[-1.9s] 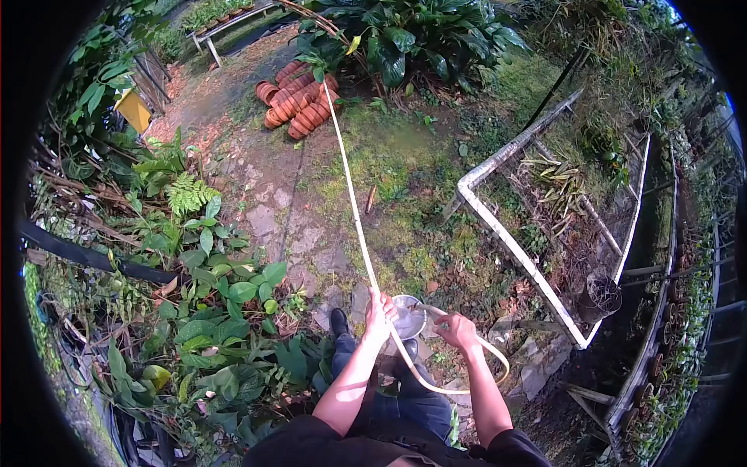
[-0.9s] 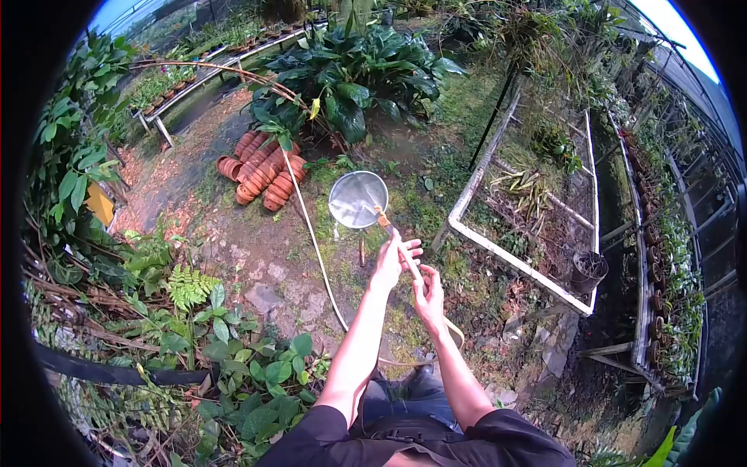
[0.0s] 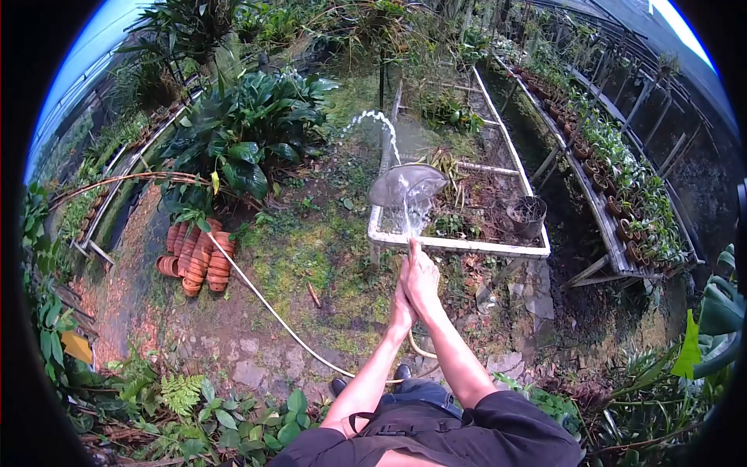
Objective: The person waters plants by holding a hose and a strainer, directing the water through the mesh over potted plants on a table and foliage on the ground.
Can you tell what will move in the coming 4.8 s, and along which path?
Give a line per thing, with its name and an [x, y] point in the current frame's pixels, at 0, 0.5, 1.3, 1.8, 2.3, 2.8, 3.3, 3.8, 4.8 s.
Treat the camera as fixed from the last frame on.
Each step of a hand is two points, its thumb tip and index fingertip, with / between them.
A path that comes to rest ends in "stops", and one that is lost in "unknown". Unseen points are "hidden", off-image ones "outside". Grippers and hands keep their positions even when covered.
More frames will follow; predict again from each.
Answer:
round metal mesh strainer: [407, 186] [446, 199] [469, 238] [460, 217] [452, 196] [460, 188] [454, 182] [467, 192] [510, 228]
cream garden hose: [416, 347] [390, 351] [446, 370] [445, 352] [413, 313] [392, 292] [391, 288] [418, 301] [471, 337]
left hand: [405, 277]/[404, 262] [411, 303]/[411, 281] [455, 329]/[458, 322] [456, 312]/[453, 294] [433, 281]/[437, 271] [419, 260]/[426, 254] [416, 253]/[422, 249] [435, 267]/[441, 262] [487, 301]/[488, 305]
right hand: [406, 257]/[415, 238] [415, 262]/[428, 255] [454, 290]/[464, 283] [449, 274]/[460, 267] [432, 242]/[441, 240] [428, 223]/[440, 222] [423, 219]/[437, 216] [444, 232]/[454, 230] [491, 271]/[498, 268]

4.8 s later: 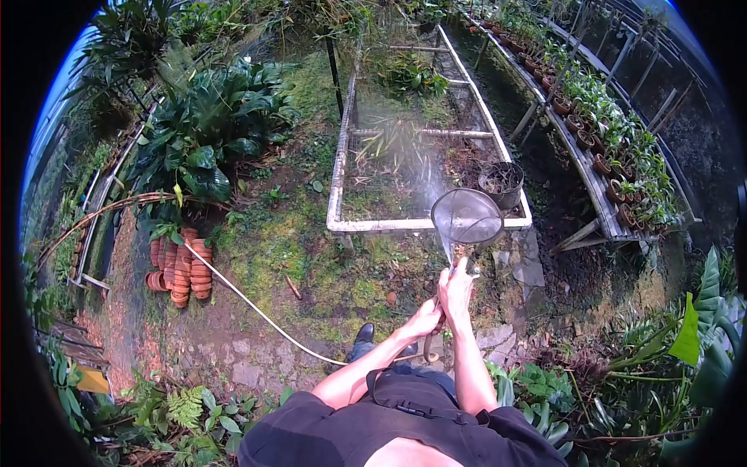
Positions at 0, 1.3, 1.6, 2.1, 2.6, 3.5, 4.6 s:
round metal mesh strainer: [468, 216] [375, 140] [256, 121] [174, 89] [196, 86] [212, 85] [171, 84]
cream garden hose: [427, 346] [380, 346] [321, 335] [228, 293] [246, 263] [280, 233] [233, 203]
left hand: [445, 304]/[446, 309] [380, 269]/[381, 253] [296, 251]/[297, 239] [201, 198]/[204, 195] [219, 178]/[224, 179] [247, 168]/[250, 162] [202, 151]/[205, 144]
right hand: [447, 269]/[456, 265] [366, 227]/[375, 220] [268, 206]/[275, 195] [178, 159]/[185, 150] [200, 144]/[206, 136] [223, 138]/[228, 129] [183, 130]/[188, 121]

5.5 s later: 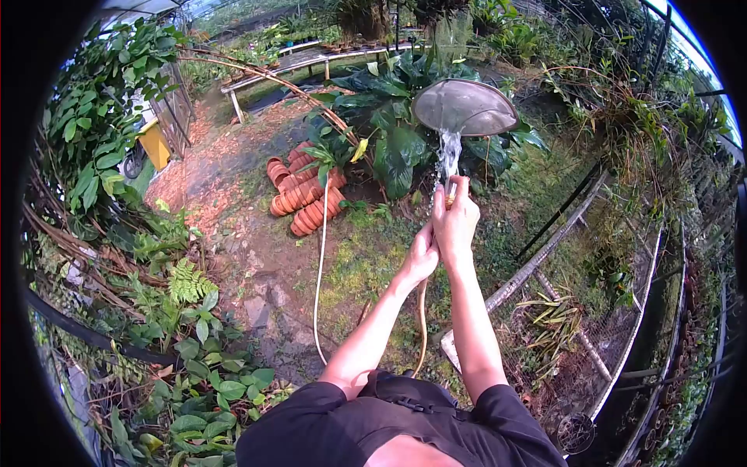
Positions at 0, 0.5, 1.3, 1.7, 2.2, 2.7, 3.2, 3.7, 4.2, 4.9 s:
round metal mesh strainer: [465, 109] [466, 112] [482, 96] [474, 104] [481, 103] [484, 99] [452, 77] [450, 78] [460, 86] [472, 79]
cream garden hose: [423, 321] [421, 316] [412, 302] [410, 302] [416, 303] [418, 298] [382, 249] [383, 234] [406, 246] [399, 229]
left hand: [442, 233]/[446, 218] [442, 229]/[448, 218] [438, 217]/[445, 201] [433, 217]/[441, 208] [440, 217]/[447, 209] [443, 209]/[450, 201] [414, 165]/[418, 162] [411, 160]/[417, 158] [427, 173]/[433, 168] [432, 161]/[439, 162]
right hand: [440, 189]/[452, 181] [442, 183]/[453, 178] [444, 170]/[457, 166] [439, 171]/[451, 168] [447, 170]/[459, 168] [452, 165]/[463, 163] [421, 128]/[431, 128] [419, 124]/[428, 125] [435, 133]/[443, 133] [442, 123]/[451, 122]

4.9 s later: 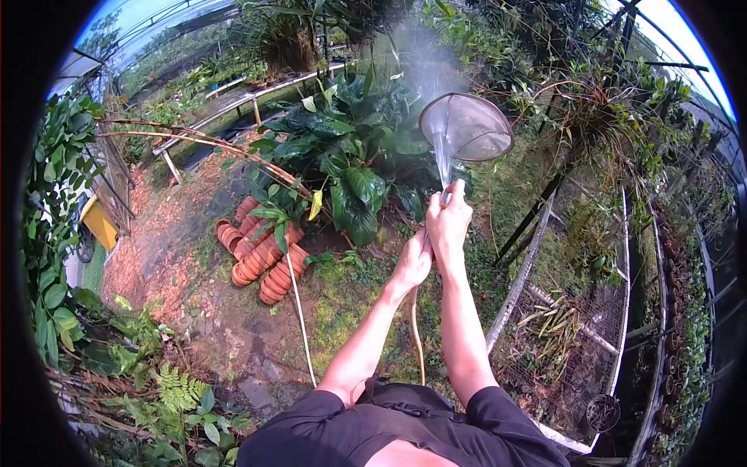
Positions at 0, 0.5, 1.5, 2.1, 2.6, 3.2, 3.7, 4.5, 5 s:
round metal mesh strainer: [466, 127] [456, 110] [428, 119] [425, 128] [422, 145] [441, 161] [451, 202] [402, 153] [380, 143]
cream garden hose: [416, 332] [392, 315] [382, 316] [382, 330] [377, 345] [386, 378] [408, 421] [347, 372] [326, 349]
left hand: [429, 238]/[437, 235] [417, 217]/[426, 217] [400, 226]/[409, 223] [397, 241]/[406, 237] [393, 261]/[401, 255] [405, 291]/[414, 284] [419, 337]/[426, 329] [364, 285]/[372, 281] [347, 265]/[353, 260]
right hand: [439, 193]/[449, 190] [425, 176]/[436, 175] [402, 185]/[414, 181] [399, 198]/[411, 196] [395, 217]/[407, 215] [410, 245]/[424, 241] [421, 296]/[435, 292] [368, 234]/[381, 234] [351, 216]/[363, 216]

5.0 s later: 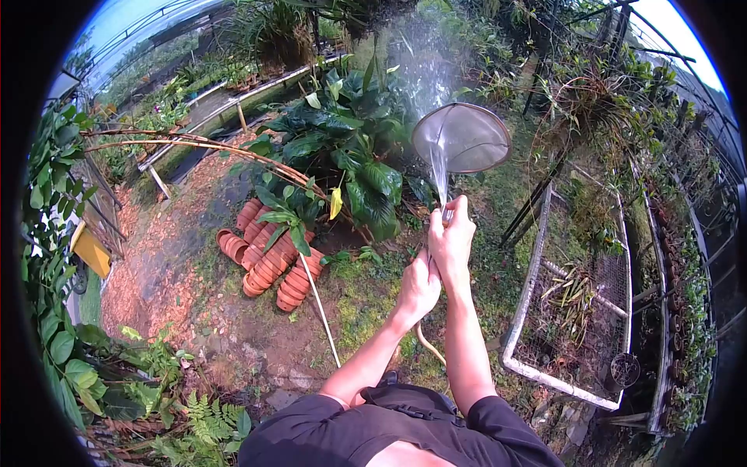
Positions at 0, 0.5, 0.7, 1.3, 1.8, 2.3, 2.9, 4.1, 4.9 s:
round metal mesh strainer: [461, 138] [466, 150] [476, 157] [464, 154] [470, 165] [487, 166] [505, 161] [452, 127] [466, 130]
cream garden hose: [426, 343] [429, 341] [434, 339] [434, 323] [428, 314] [459, 302] [498, 278] [419, 244] [444, 242]
left hand: [434, 257]/[435, 252] [439, 259]/[438, 260] [445, 260]/[446, 260] [437, 247]/[440, 244] [441, 248]/[444, 245] [464, 243]/[465, 241] [487, 232]/[487, 227] [429, 191]/[432, 191] [448, 191]/[451, 190]
right hand: [438, 208]/[451, 207] [442, 214]/[453, 215] [453, 217]/[464, 218] [441, 209]/[451, 208] [447, 213]/[455, 214] [469, 211]/[477, 210] [495, 201]/[500, 201] [433, 164]/[440, 163] [452, 165]/[458, 164]

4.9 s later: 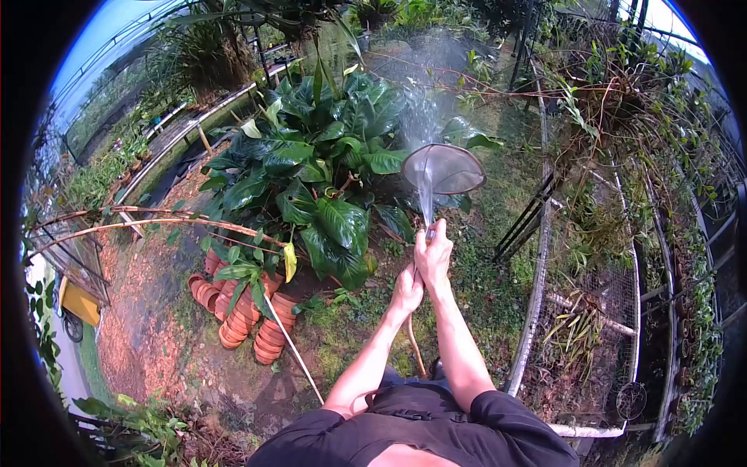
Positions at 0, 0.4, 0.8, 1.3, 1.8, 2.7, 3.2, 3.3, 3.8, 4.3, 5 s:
round metal mesh strainer: [442, 169] [472, 164] [483, 162] [483, 163] [451, 175] [603, 330] [636, 368] [628, 369] [625, 363] [606, 368] [658, 422]
cream garden hose: [416, 347] [450, 333] [463, 332] [464, 337] [449, 358] outside outside outside outside outside outside
left hand: [420, 267]/[424, 261] [451, 257]/[453, 254] [464, 255]/[466, 250] [462, 260]/[464, 254] [442, 283]/[441, 266] [533, 416]/[537, 403] [562, 448]/[566, 438] [555, 448]/[560, 438] [530, 442]/[538, 432] [525, 447]/[529, 438] outside
right hand: [423, 230]/[431, 227] [455, 223]/[464, 221] [467, 220]/[476, 219] [467, 224]/[475, 221] [438, 245]/[448, 242] [557, 387]/[563, 388] [588, 426]/[594, 424] [582, 427]/[589, 424] [564, 417]/[571, 418] [555, 425]/[562, 424] outside/[615, 466]

